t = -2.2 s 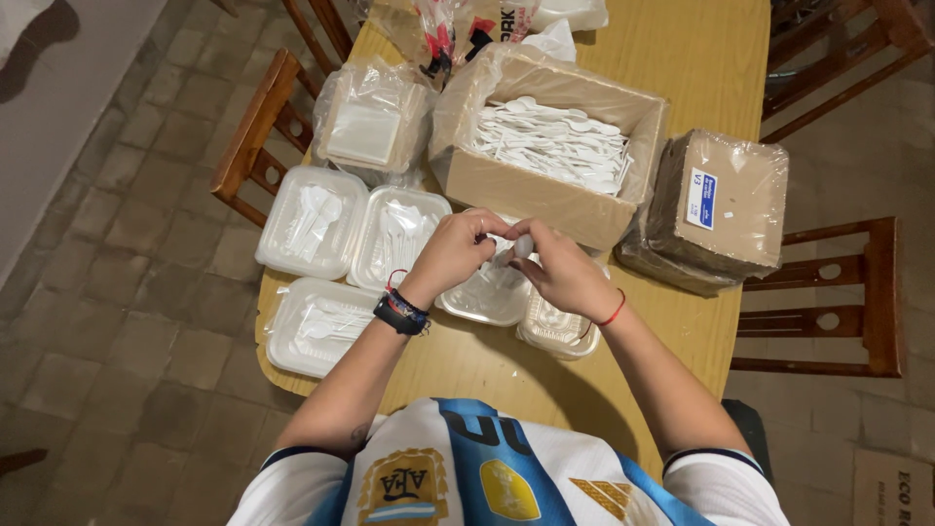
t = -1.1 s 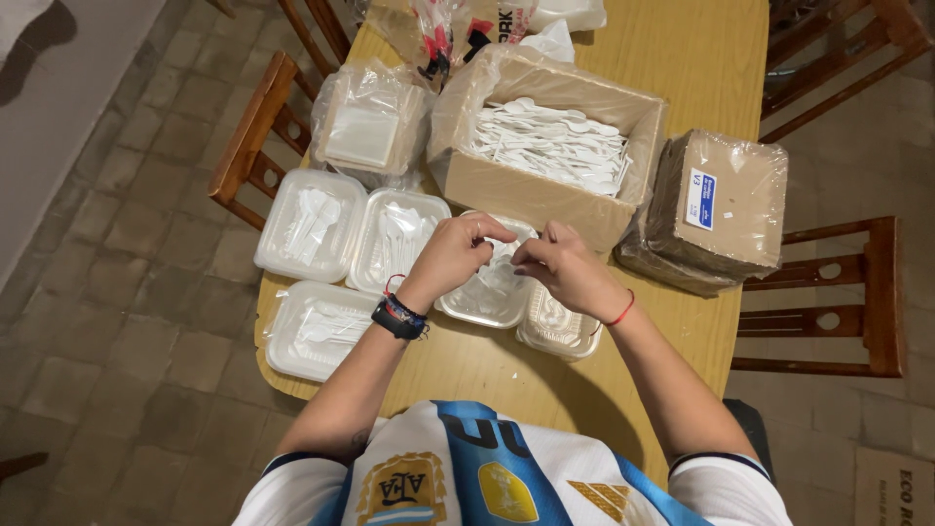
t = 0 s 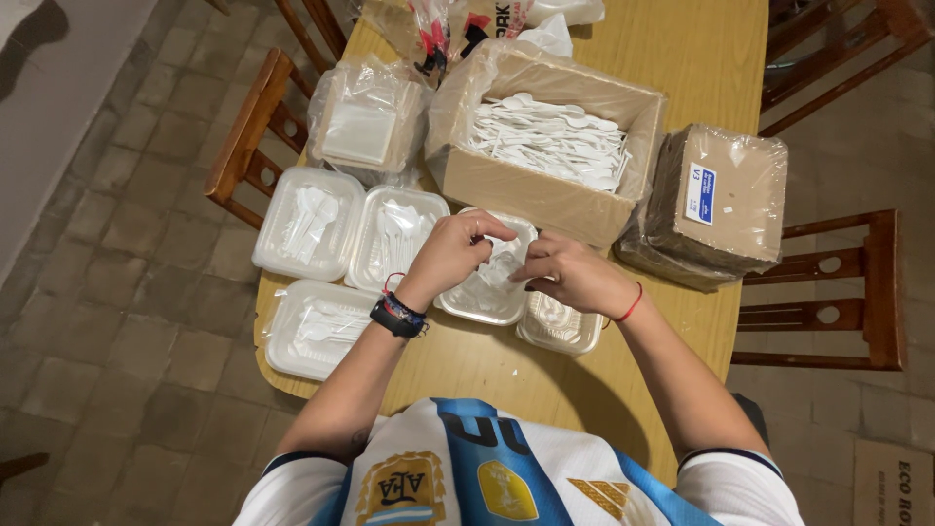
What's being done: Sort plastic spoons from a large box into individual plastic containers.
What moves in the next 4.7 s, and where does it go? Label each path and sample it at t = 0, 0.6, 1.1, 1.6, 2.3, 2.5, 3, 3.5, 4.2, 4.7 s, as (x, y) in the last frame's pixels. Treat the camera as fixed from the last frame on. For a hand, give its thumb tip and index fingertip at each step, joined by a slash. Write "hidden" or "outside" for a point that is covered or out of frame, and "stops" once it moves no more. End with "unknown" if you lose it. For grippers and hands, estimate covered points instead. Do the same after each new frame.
small clear plastic bag of spoons: (498, 272) (498, 274) (502, 272) (504, 251) (503, 256) (507, 258) (504, 256) (499, 261) (498, 269) (496, 272)
white plastic spoon: hidden hidden hidden hidden hidden hidden hidden (560, 199) (513, 249) (503, 256)
right hand: (532, 293)/(513, 281) (526, 296)/(516, 289) (546, 216)/(544, 213) (492, 120)/(500, 118) (584, 133)/(583, 135) (586, 130)/(583, 130) (543, 161)/(548, 159) (591, 179)/(592, 172) (516, 249)/(518, 242) (511, 265)/(510, 259)

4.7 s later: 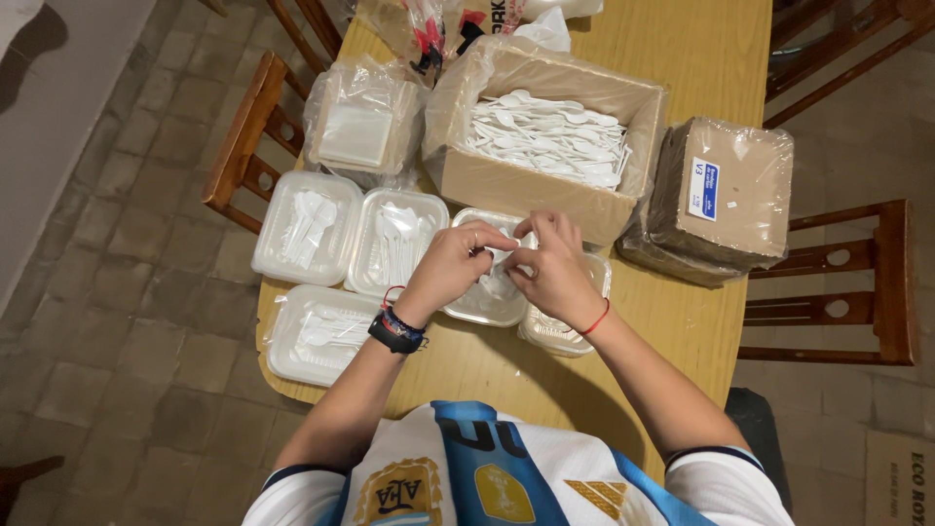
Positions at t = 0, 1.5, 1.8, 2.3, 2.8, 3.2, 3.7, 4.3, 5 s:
white plastic spoon: hidden hidden hidden hidden hidden (559, 227) (515, 261) (508, 271) hidden
right hand: (512, 272)/(511, 266) (541, 287)/(536, 280) (559, 263)/(556, 261) (504, 130)/(505, 126) (534, 109)/(539, 108) (575, 230)/(580, 227) (527, 265)/(533, 258) (517, 282)/(519, 276) (510, 284)/(511, 276)

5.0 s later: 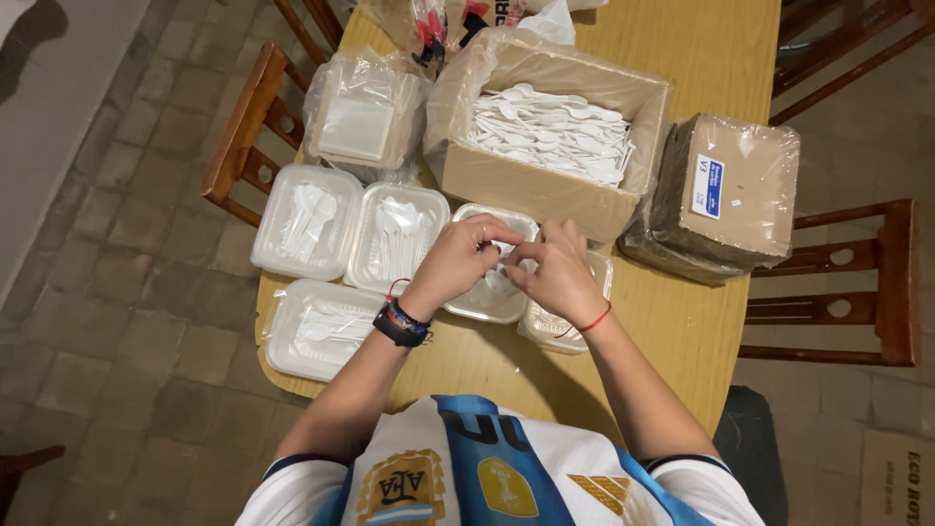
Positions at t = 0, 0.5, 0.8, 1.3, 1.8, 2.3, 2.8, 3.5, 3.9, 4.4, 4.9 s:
small clear plastic bag of spoons: (500, 275) (500, 276) (502, 266) (507, 256) (500, 262) (501, 267) (499, 272) (499, 275) (499, 274) (499, 277) (504, 270)
white plastic spoon: hidden hidden hidden hidden hidden (540, 232) (510, 258) hidden hidden hidden hidden
right hand: (510, 273)/(511, 266) (502, 276)/(504, 268) (558, 187)/(557, 186) (549, 130)/(552, 129) (582, 133)/(582, 133) (551, 228)/(557, 227) (518, 262)/(523, 249) (516, 266)/(518, 259) (510, 266)/(513, 258) (510, 270)/(515, 267) (559, 171)/(560, 171)

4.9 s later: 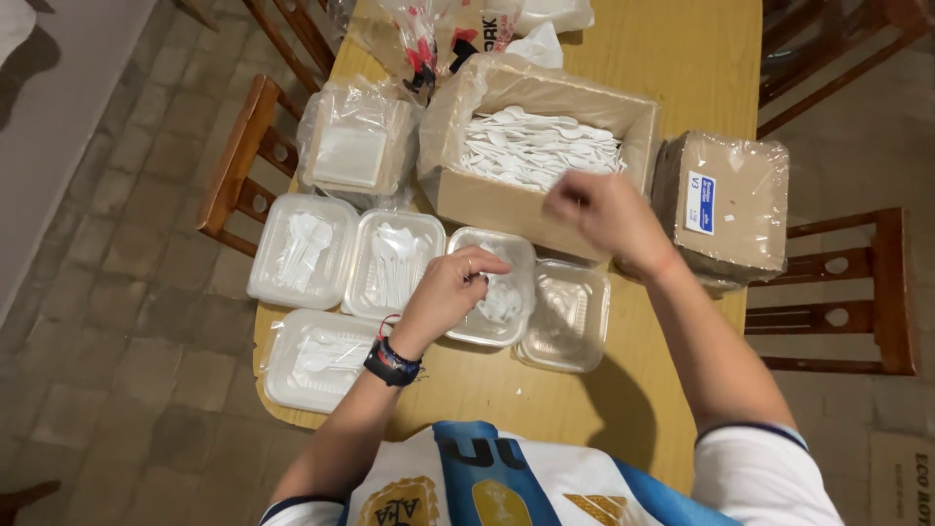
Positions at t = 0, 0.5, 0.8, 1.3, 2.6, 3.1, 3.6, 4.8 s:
white plastic spoon: hidden hidden hidden (544, 276) (523, 287) (525, 288) (524, 291) hidden
right hand: (552, 203)/(553, 203) (514, 139)/(516, 138) (533, 115)/(538, 111) (568, 270)/(578, 259) (537, 286)/(543, 284) (540, 288)/(547, 285) (541, 289)/(550, 290) (535, 299)/(534, 294)

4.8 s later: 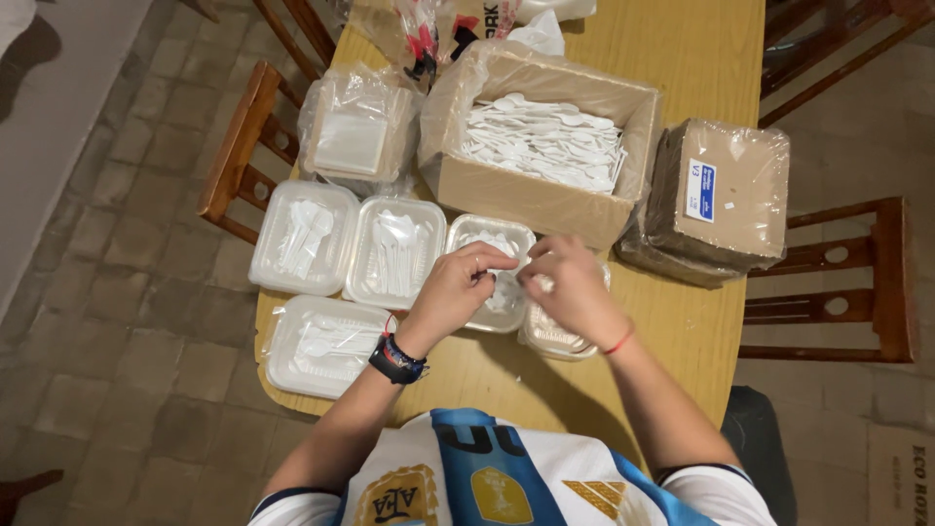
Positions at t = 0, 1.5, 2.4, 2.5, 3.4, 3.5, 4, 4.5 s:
white plastic spoon: hidden (586, 195) (526, 276) (515, 269) (529, 286) (534, 287) (526, 280) (520, 284)
right hand: (532, 284)/(530, 279) (606, 181)/(623, 182) (590, 284)/(567, 261) (563, 279)/(539, 257) (531, 283)/(535, 280) (535, 287)/(536, 281) (534, 280)/(542, 277) (526, 285)/(538, 277)

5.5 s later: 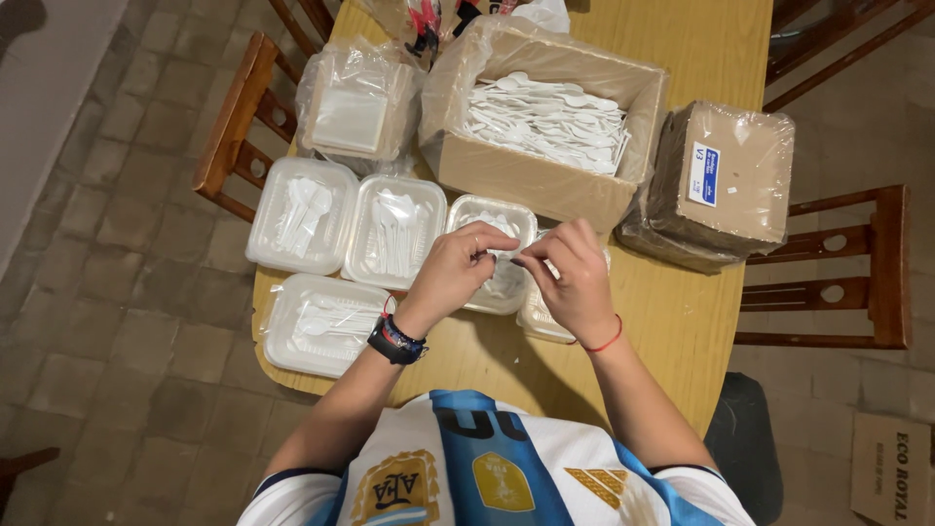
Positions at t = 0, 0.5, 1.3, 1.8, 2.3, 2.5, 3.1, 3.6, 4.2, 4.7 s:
white plastic spoon: hidden hidden hidden hidden hidden hidden hidden hidden (569, 224) (515, 257)
right hand: (519, 256)/(533, 254) (510, 265)/(519, 260) (509, 273)/(508, 268) (509, 284)/(502, 274) (537, 300)/(540, 295) (551, 279)/(553, 274) (524, 117)/(529, 113) (539, 112)/(537, 110) (611, 213)/(605, 209) (544, 255)/(523, 246)

